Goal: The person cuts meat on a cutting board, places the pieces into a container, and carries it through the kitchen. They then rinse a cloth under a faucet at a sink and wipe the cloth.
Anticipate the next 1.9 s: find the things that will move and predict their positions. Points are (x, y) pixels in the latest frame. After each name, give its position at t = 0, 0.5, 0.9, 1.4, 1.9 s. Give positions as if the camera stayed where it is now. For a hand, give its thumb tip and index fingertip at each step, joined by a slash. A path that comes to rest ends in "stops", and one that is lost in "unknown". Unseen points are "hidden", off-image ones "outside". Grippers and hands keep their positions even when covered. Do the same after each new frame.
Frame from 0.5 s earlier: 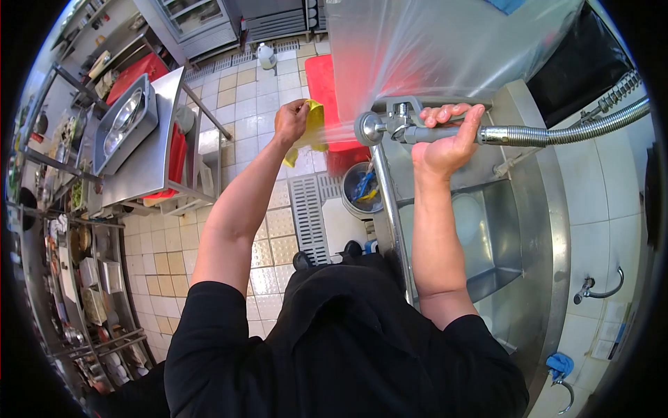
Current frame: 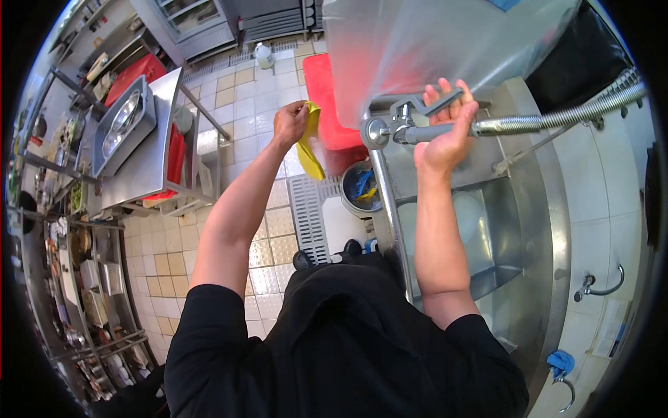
yellow cloth: (309, 144) (316, 158) (310, 172) stops
metal spray nozzle with hose: (411, 129) (583, 159) (589, 148) (588, 139) (581, 134)
left hand: (305, 106)/(306, 105) (302, 132)/(306, 133) (300, 145)/(305, 146) (297, 153)/(301, 153) (306, 148)/(310, 152)
right hand: (479, 105)/(458, 93) (615, 148)/(611, 138) (623, 150)/(616, 138) (621, 138)/(615, 127) (515, 184)/(517, 184)

